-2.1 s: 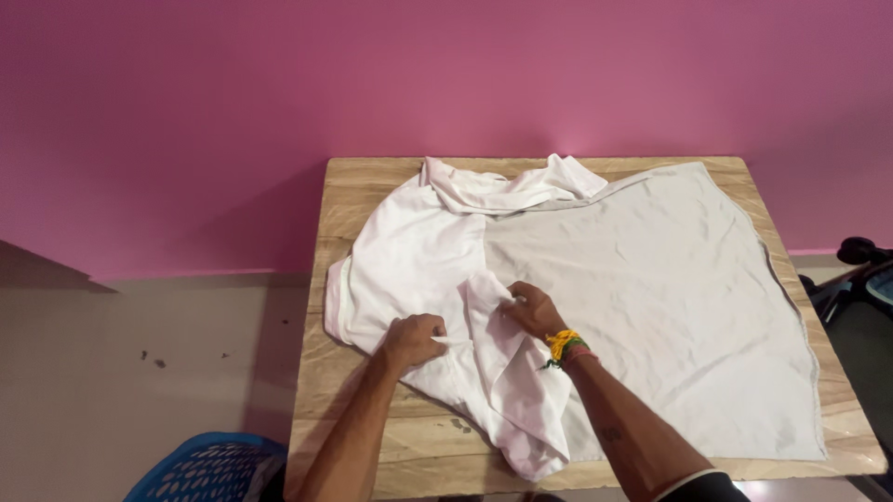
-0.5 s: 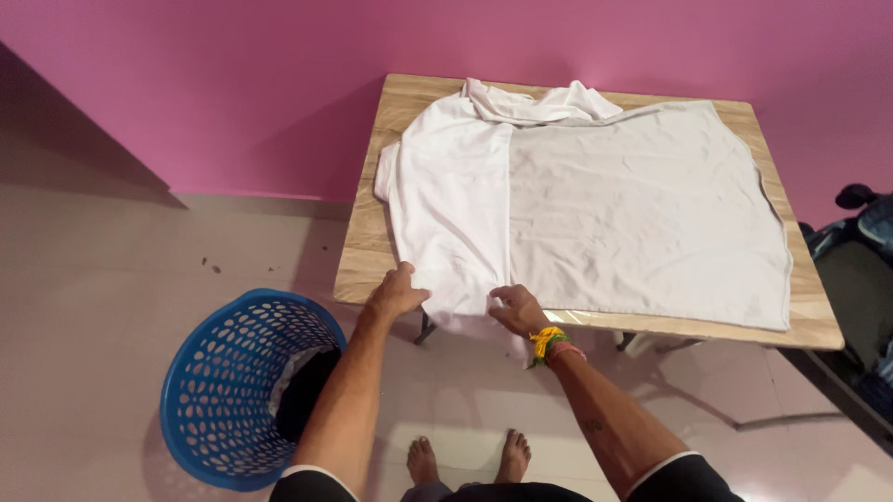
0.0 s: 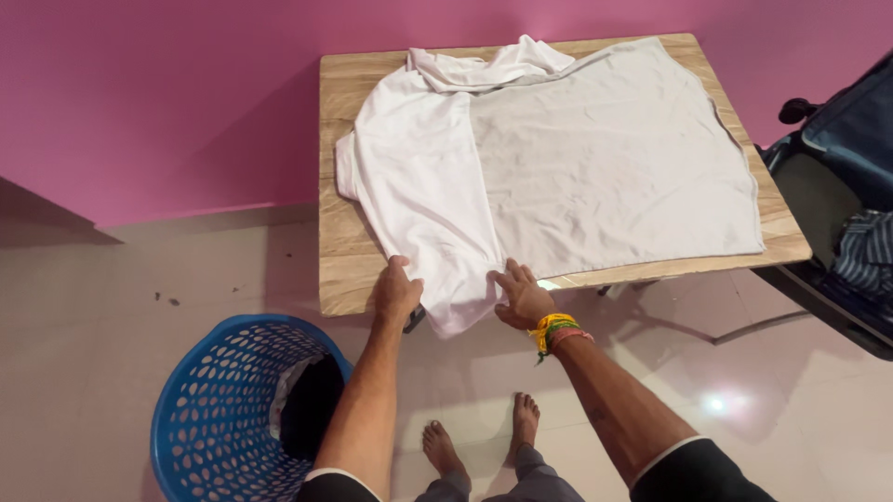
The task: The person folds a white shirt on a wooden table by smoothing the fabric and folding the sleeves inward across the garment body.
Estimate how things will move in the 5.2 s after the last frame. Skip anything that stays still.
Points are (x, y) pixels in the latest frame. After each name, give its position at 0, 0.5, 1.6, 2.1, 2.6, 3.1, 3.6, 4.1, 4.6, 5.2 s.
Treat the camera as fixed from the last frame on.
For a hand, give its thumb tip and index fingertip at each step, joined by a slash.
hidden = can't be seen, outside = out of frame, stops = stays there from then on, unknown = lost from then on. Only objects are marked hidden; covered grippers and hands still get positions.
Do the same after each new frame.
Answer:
white and grey long-sleeved shirt: (541, 179) (541, 167) (537, 177) (540, 175) (541, 167) (541, 168) (537, 167) (533, 168) (547, 159) (531, 168)
left hand: (421, 279)/(403, 258) (399, 295)/(393, 288) (507, 252)/(512, 232) (524, 276)/(518, 212) (572, 235)/(580, 173) (584, 221)/(602, 182) (592, 213)/(607, 178) (596, 212)/(596, 184) (583, 195)/(570, 155) (594, 178)/(586, 154)
right hand: (500, 309)/(491, 274) (517, 295)/(517, 267) (527, 242)/(533, 212) (647, 224)/(663, 199) (608, 204)/(614, 180) (679, 185)/(704, 167) (704, 190)/(724, 171) (619, 167)/(610, 153) (602, 168)/(607, 151) (599, 179)/(605, 156)

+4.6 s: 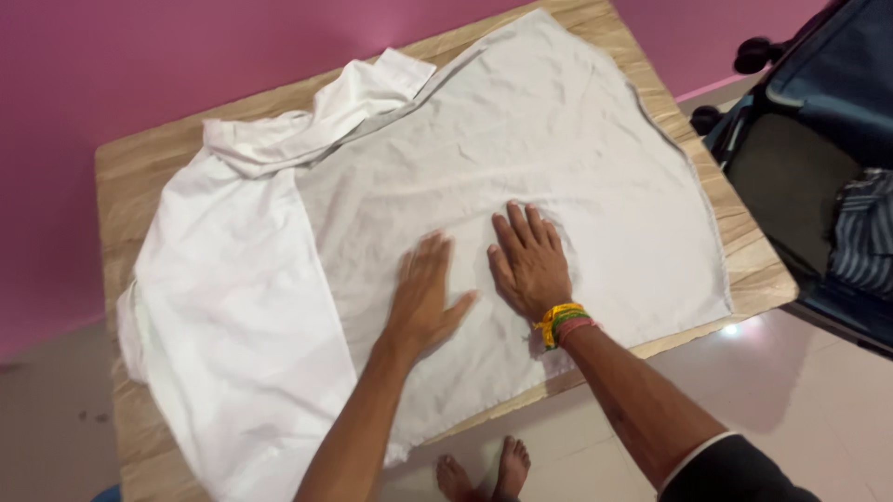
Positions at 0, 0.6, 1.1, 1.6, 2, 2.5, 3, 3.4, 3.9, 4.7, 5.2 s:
white and grey long-sleeved shirt: (416, 251) (398, 265) (403, 272) (410, 257) (409, 262) (407, 267) (419, 265) (420, 264) (412, 275) (409, 267) (402, 242)
left hand: (474, 294)/(446, 238) (487, 262)/(471, 228) (500, 264)/(490, 217) (503, 257)/(492, 217) (503, 261)/(496, 219) (498, 261)/(481, 217) (500, 260)/(476, 218) (498, 259)/(475, 222) (475, 261)/(466, 223) (416, 176)/(400, 157) (446, 186)/(423, 149)
right hand: (494, 248)/(500, 215) (493, 263)/(499, 224) (507, 273)/(500, 231) (513, 264)/(502, 230) (586, 213)/(590, 173) (554, 211)/(570, 163) (501, 202)/(498, 167) (470, 219)/(459, 201) (462, 221)/(455, 193) (453, 225)/(458, 183) (450, 229)/(453, 183)

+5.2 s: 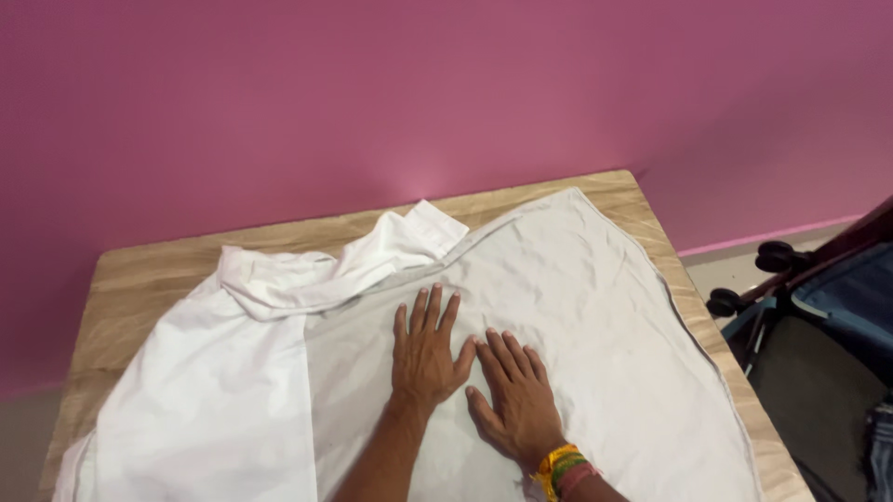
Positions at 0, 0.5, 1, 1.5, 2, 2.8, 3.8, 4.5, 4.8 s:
white and grey long-sleeved shirt: (416, 397) (428, 388) (415, 390) (429, 394) (434, 377) (429, 388) (432, 384) (428, 379) (429, 370)
left hand: (472, 339)/(453, 296) (461, 340)/(454, 293) (482, 353)/(448, 298) (486, 360)/(458, 301) (492, 352)/(464, 273) (488, 333)/(480, 248) (500, 345)/(482, 247) (349, 317)/(334, 278) (302, 277)/(313, 256)
right hand: (472, 392)/(481, 339) (460, 334)/(447, 307) (554, 272)/(566, 238) (588, 304)/(606, 267) (518, 313)/(506, 280) (563, 241)/(571, 213) (495, 270)/(494, 236) (389, 327)/(392, 281) (378, 347)/(382, 282)

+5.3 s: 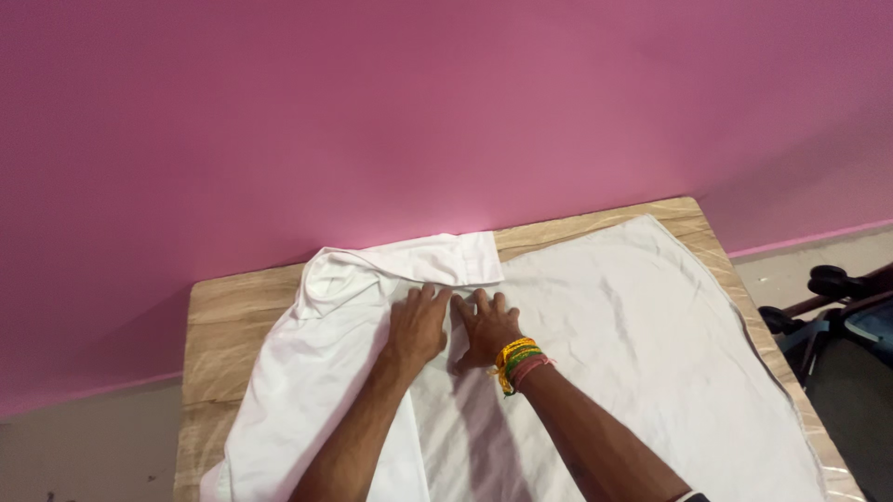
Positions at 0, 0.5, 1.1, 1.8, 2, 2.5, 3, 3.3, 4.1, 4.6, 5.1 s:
white and grey long-sleeved shirt: (495, 390) (498, 388) (493, 383) (488, 408) (485, 432) outside (519, 484) (521, 498) (507, 451) (509, 464) (489, 434)
left hand: (442, 337)/(447, 290) (442, 358)/(421, 287) (432, 337)/(413, 288) (443, 354)/(400, 300) (393, 337)/(368, 317) (407, 398)/(424, 398) (461, 435)/(462, 425) (492, 434)/(488, 419) outside/(466, 470) (470, 478)/(474, 428) (383, 406)/(367, 376)
right hand: (456, 375)/(458, 297) (515, 288)/(533, 253) (460, 260)/(481, 250) (435, 217)/(425, 216) (453, 237)/(440, 236) (522, 391)/(509, 387) (569, 478)/(556, 465) (604, 430)/(602, 424) (640, 455)/(660, 430) (532, 432)/(532, 413) (438, 391)/(440, 344)

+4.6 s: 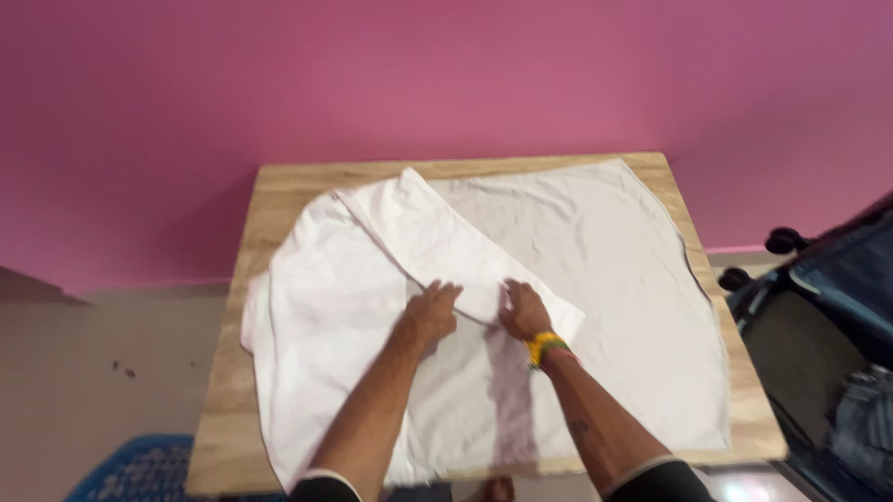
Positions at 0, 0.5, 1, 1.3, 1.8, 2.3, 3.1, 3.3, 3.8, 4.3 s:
white and grey long-sleeved shirt: (481, 314) (469, 297) (474, 281) (474, 276) (469, 267) (460, 256) (477, 277) (481, 277) (480, 271) (482, 291)
left hand: (451, 316)/(458, 286) (393, 269)/(384, 251) (349, 207)/(336, 194) (336, 198)/(344, 189) (332, 200)/(325, 191) (334, 184)/(338, 184) (409, 252)/(389, 194) (407, 254)/(382, 196) (467, 286)/(468, 248) (479, 299)/(490, 279)
right hand: (501, 295)/(503, 282) (435, 263)/(441, 233) (435, 210)/(447, 190) (420, 183)/(422, 164) (422, 174)/(416, 170) (403, 175)/(403, 161) (416, 234)/(432, 212) (456, 247)/(479, 225) (486, 275)/(502, 252) (539, 307)/(551, 283)

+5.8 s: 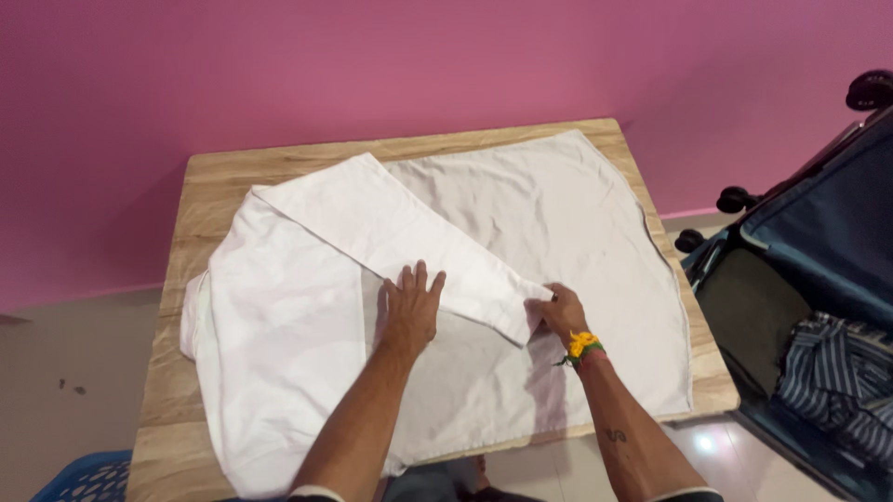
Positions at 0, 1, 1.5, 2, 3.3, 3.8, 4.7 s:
white and grey long-sleeved shirt: (440, 300) (431, 298) (438, 268) (438, 259) (438, 290) (442, 296) (444, 293)
left hand: (422, 319)/(440, 272) (414, 285)/(395, 252) (377, 256)/(348, 215) (378, 236)/(351, 191) (350, 355)/(348, 317) (304, 413)/(306, 368) (308, 480)/(315, 470)
right hand: (527, 299)/(536, 290) (448, 269)/(450, 239) (444, 236)/(454, 210) (447, 214)/(458, 191) (450, 315)/(456, 293) (407, 379)/(403, 350) (441, 432)/(465, 422)

